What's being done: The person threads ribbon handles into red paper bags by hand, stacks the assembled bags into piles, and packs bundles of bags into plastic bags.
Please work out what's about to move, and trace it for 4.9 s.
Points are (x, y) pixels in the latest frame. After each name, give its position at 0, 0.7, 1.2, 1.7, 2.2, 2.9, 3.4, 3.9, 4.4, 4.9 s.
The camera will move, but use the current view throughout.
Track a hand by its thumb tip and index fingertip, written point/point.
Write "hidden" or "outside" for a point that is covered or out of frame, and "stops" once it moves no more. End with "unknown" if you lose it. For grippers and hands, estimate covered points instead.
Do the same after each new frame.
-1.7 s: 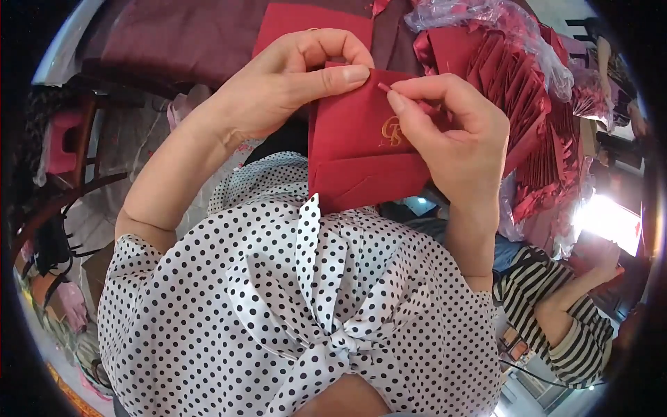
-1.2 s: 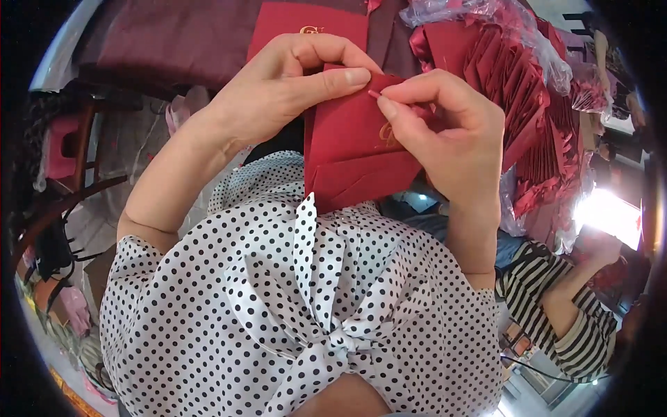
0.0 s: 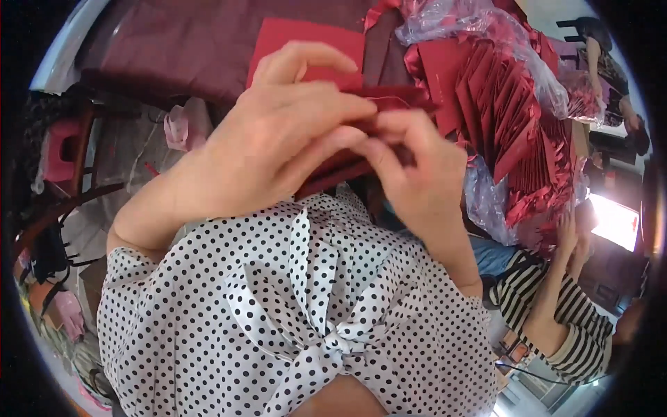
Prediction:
red paper bag with gold logo: (349, 151) (382, 158) (378, 176) (356, 149) (343, 146) (356, 140) (349, 137) (339, 133) (330, 127) (323, 138)
red satin ribbon: (401, 104) (372, 153) (360, 212) (338, 73) hidden hidden hidden (335, 51) hidden hidden
red satin ribbon: hidden hidden hidden hidden (466, 163) (425, 128) (473, 159) (391, 98) (454, 140) (369, 92)
left hand: (350, 113)/(374, 94) (329, 131)/(326, 124) (365, 191)/(364, 177) (276, 16)/(293, 9) (320, 91)/(317, 71) (334, 80)/(334, 78) (338, 86)/(342, 79) (335, 83)/(340, 77) (331, 78)/(330, 65) (328, 81)/(324, 75)
right hand: (366, 118)/(372, 98) (374, 187)/(376, 166) (371, 219)/(367, 197) (380, 170)/(398, 153) (376, 74)/(349, 74) (429, 148)/(422, 139) (393, 80)/(392, 76) (365, 95)/(373, 91) (354, 86)/(362, 73) (343, 84)/(364, 76)

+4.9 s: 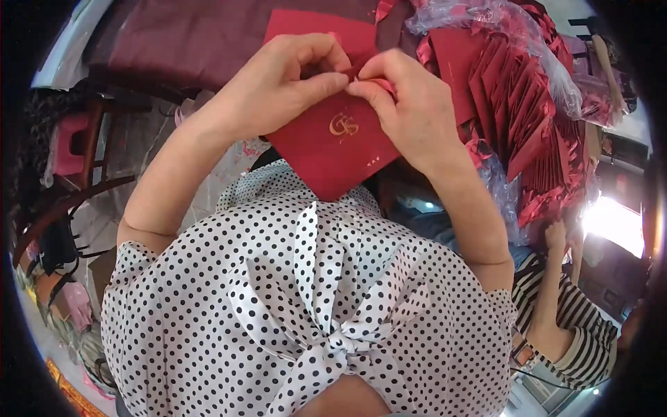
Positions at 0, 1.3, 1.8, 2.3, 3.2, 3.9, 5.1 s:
red paper bag with gold logo: (336, 133) (341, 139) (334, 129) (345, 144) (332, 152) (333, 163) (357, 161)
red satin ribbon: hidden (336, 50) (317, 34) (334, 50) (330, 55) (343, 61) (387, 109)
red satin ribbon: (384, 88) (418, 108) (457, 125) (402, 86) (392, 105) (417, 119) (346, 158)
left hand: (342, 76)/(338, 70) (329, 107)/(305, 99) (313, 77)/(283, 87) (330, 92)/(320, 109) (331, 105)/(323, 109) (339, 114)/(325, 118) (340, 122)/(336, 126)
right hand: (357, 79)/(378, 72) (409, 119)/(422, 82) (495, 268)/(502, 218) (416, 137)/(413, 116) (376, 131)/(374, 109) (353, 132)/(363, 128) (371, 195)/(375, 180)

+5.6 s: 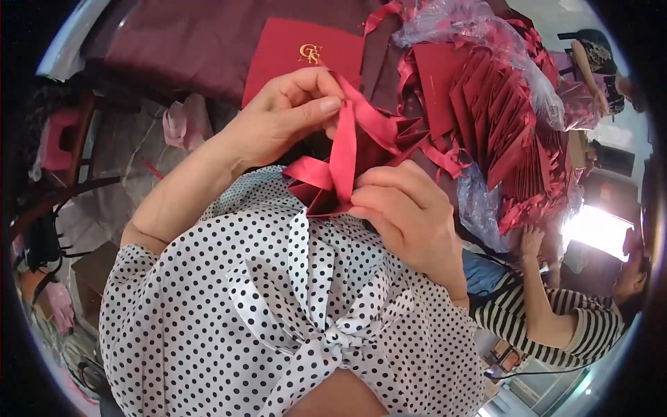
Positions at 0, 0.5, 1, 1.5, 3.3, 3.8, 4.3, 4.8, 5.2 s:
red paper bag with gold logo: (360, 158) (340, 148) (399, 127) (494, 152) (511, 171) stops
red paper bag with gold logo: (304, 58) (304, 58) (304, 58) (304, 58) (307, 104) (311, 115) (311, 120) (302, 145) (303, 136)
red satin ribbon: (375, 121) (298, 95) (406, 97) hidden hidden hidden hidden hidden hidden
red satin ribbon: (342, 156) (286, 146) (330, 129) hidden hidden hidden hidden hidden hidden
red satin ribbon: hidden hidden hidden hidden (382, 85) (371, 92) (367, 87) (356, 99) (313, 65)
left hand: (339, 104)/(341, 108) (265, 74)/(277, 73) (331, 187)/(337, 106) (363, 147)/(382, 101) (328, 62)/(319, 59) (332, 66)/(330, 65) (327, 67)/(322, 65) (315, 95)/(319, 87) (290, 33)/(296, 26)
right hand: (355, 214)/(363, 198) (352, 233)/(366, 210) (348, 191)/(383, 173) (434, 147)/(479, 133) (358, 74)/(364, 75) (353, 77)/(363, 77) (342, 75)/(350, 67) (331, 99)/(340, 86) (343, 103)/(353, 90)

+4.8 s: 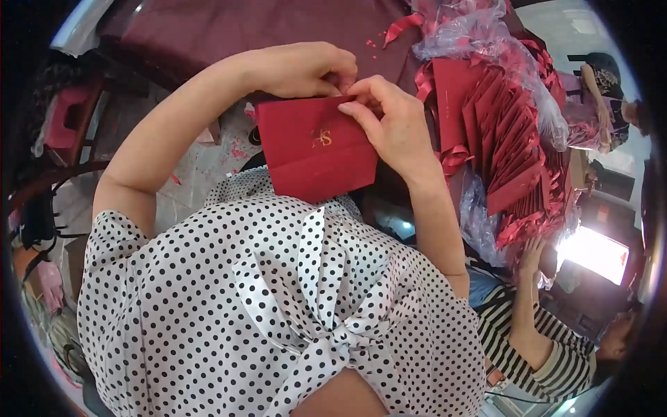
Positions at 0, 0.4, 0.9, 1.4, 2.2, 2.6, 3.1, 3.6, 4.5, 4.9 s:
red paper bag with gold logo: (318, 146) (319, 138) (343, 124) (352, 123) (361, 161) (365, 130) (359, 164) (351, 168) (356, 178) (355, 179)
red satin ribbon: (373, 106) (334, 69) (402, 119) (436, 148) (366, 71) (377, 64) (357, 84) (360, 90) (358, 101) (360, 100)
left hand: (333, 98)/(338, 91) (315, 34)/(321, 28) (328, 79)/(309, 77) (334, 81)/(307, 70) (335, 98)/(342, 103) (358, 85)/(345, 91) (350, 113)/(338, 118) (344, 120)/(348, 128) (345, 149)/(350, 145) (345, 132)/(349, 141)
right hand: (349, 103)/(359, 91) (360, 108)/(370, 97) (414, 157)/(426, 115) (422, 239)/(440, 211) (371, 132)/(385, 117) (398, 96)/(406, 86) (373, 97)/(376, 94) (376, 128)/(377, 122) stops

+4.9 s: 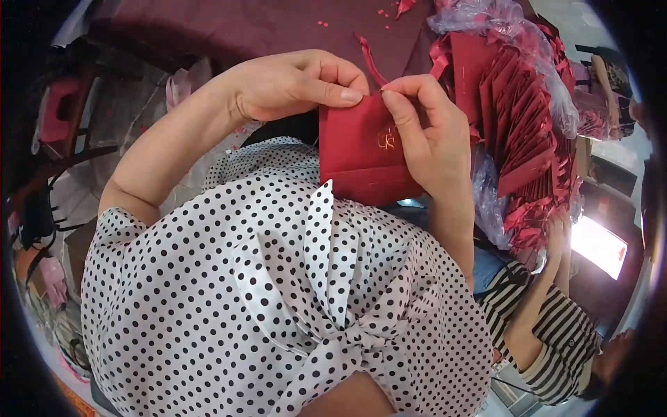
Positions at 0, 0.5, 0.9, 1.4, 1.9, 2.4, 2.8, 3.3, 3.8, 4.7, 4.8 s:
red paper bag with gold logo: (369, 151) (371, 154) (354, 119) (373, 151) (369, 146) (356, 144) (351, 146) (348, 142) (356, 143) (363, 156) (372, 153)
red satin ribbon: (372, 68) (368, 70) (381, 62) (379, 79) (364, 65) (362, 64) (358, 63) (366, 62) (356, 53) (370, 79) (376, 83)
left hand: (356, 101)/(359, 111) (361, 99)/(363, 108) (363, 101)/(345, 89) (373, 92)/(362, 101) (360, 100)/(352, 106) (359, 89)/(350, 96) (358, 90)/(349, 95) (345, 88)/(336, 82) (345, 80)/(340, 78) (342, 128)/(339, 127) (339, 123)/(341, 119)
right hand: (385, 95)/(390, 93) (389, 95)/(395, 94) (388, 98)/(397, 95) (401, 82)/(407, 78) (405, 88)/(408, 83) (375, 111)/(381, 106) (369, 111)/(374, 108) (353, 103)/(361, 100) (351, 91)/(359, 79) (367, 137)/(379, 122) (372, 144)/(387, 126)

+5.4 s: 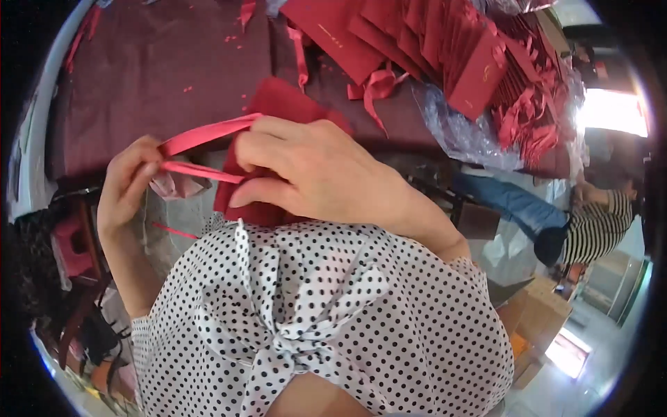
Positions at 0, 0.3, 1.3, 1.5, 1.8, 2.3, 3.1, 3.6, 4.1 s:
red paper bag with gold logo: (273, 151) (249, 121) (277, 126) (270, 128) (265, 132) (258, 123) (255, 131) stops
red satin ribbon: (188, 141) (183, 18) (241, 61) (225, 60) (222, 57) hidden hidden hidden hidden
red satin ribbon: (378, 88) (378, 88) (402, 110) (378, 105) (344, 150) (331, 144) (324, 150) (311, 79) (263, 63)
left hand: (166, 144)/(166, 145) (40, 144)/(63, 85) (231, 82)/(238, 70) (237, 85)/(241, 78) (244, 82)/(251, 73) (243, 66)/(238, 58) (242, 76)/(253, 72) (245, 68)/(256, 67) (245, 67)/(241, 65)
right hand: (266, 199)/(278, 168) (172, 114)/(208, 104) (406, 138)/(387, 128) (376, 133)/(372, 120) (296, 72)/(290, 68) (270, 77)/(272, 72) (275, 66)/(279, 66) (270, 75)/(278, 70) (259, 75)/(261, 72)

